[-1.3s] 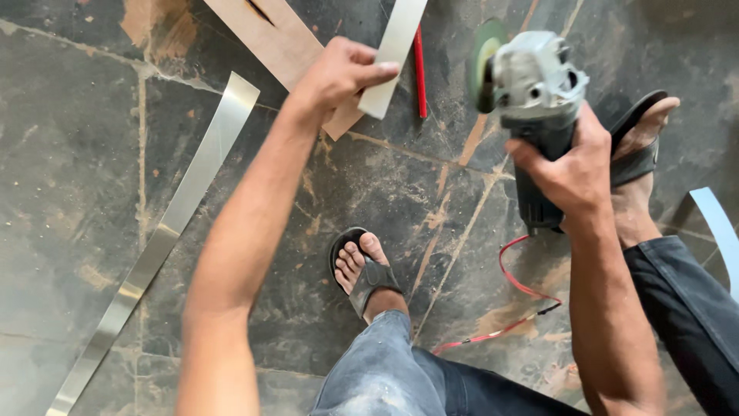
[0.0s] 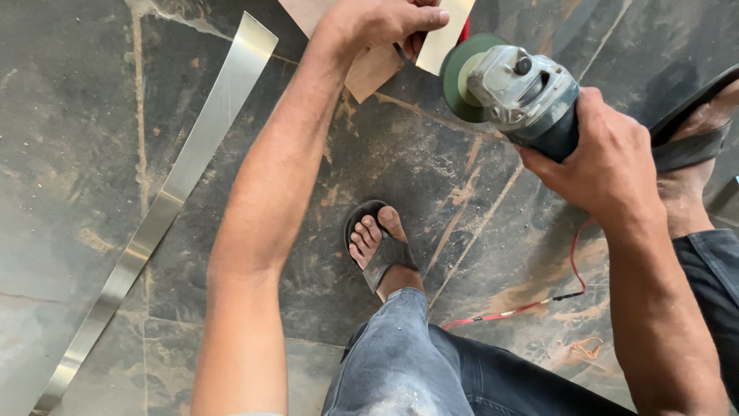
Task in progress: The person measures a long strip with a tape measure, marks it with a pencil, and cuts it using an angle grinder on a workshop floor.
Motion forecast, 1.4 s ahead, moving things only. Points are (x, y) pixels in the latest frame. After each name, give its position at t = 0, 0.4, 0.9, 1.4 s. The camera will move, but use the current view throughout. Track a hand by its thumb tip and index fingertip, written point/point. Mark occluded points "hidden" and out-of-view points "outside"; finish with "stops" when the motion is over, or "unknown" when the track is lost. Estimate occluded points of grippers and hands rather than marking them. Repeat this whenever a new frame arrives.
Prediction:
right hand: (524, 148)/(575, 117) (529, 133)/(582, 102) (528, 137)/(578, 101) (519, 138)/(564, 98)

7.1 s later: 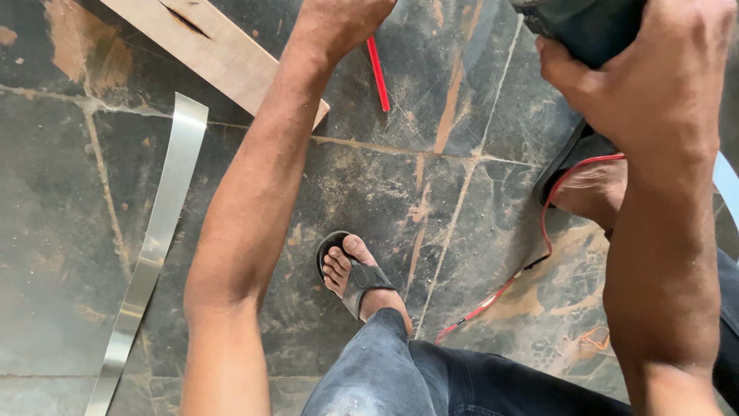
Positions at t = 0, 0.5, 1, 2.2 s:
angle grinder: (583, 23) (582, 28) (630, 60) (556, 122)
long shiny metal strip: (152, 254) (152, 254) (152, 254) outside
right hand: (581, 63)/(620, 15) (578, 64)/(616, 21) (609, 85)/(645, 45) (593, 120)/(518, 121)

